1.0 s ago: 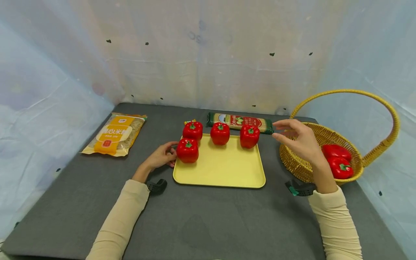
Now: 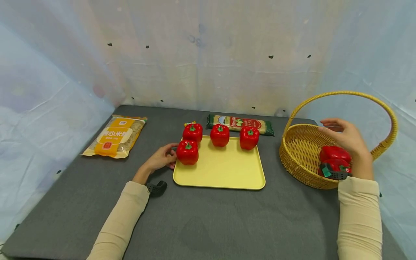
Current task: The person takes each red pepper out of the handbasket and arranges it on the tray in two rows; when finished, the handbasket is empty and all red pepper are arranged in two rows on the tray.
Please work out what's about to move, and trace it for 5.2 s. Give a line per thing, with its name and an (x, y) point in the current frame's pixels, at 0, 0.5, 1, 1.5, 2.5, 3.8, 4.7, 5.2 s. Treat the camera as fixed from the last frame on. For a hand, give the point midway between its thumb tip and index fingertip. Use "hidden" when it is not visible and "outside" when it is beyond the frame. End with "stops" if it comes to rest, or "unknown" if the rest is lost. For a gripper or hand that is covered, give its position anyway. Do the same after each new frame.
red bell pepper: (334, 154) (334, 154) (334, 154) (334, 154) (328, 152) (319, 134) (246, 137) (229, 146)
right hand: (319, 126) (323, 128) (326, 135) (330, 138) (325, 147) (320, 128) (243, 133) (224, 142)

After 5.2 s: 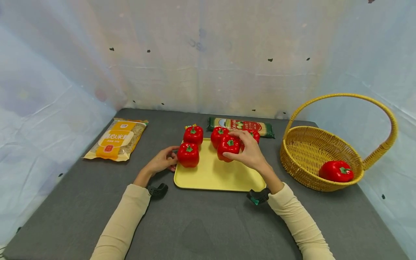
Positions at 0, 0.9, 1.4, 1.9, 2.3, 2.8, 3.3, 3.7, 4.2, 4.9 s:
red bell pepper: (229, 148) (220, 154) stops
right hand: (224, 144) (215, 152) (215, 152) (222, 146) (249, 138) (287, 142) (309, 142) (320, 145) (321, 153) (322, 161)

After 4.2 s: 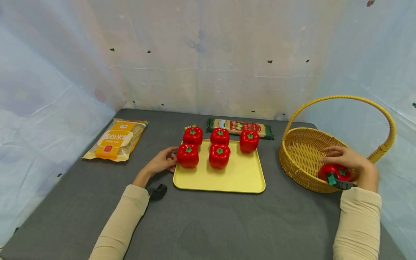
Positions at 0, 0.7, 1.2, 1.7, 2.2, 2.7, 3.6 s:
red bell pepper: (335, 173) (335, 172) (327, 162) (317, 145) (294, 141) (265, 151) (251, 159)
right hand: (320, 155) (321, 162) (320, 155) (312, 141) (290, 139) (261, 148) (245, 156)

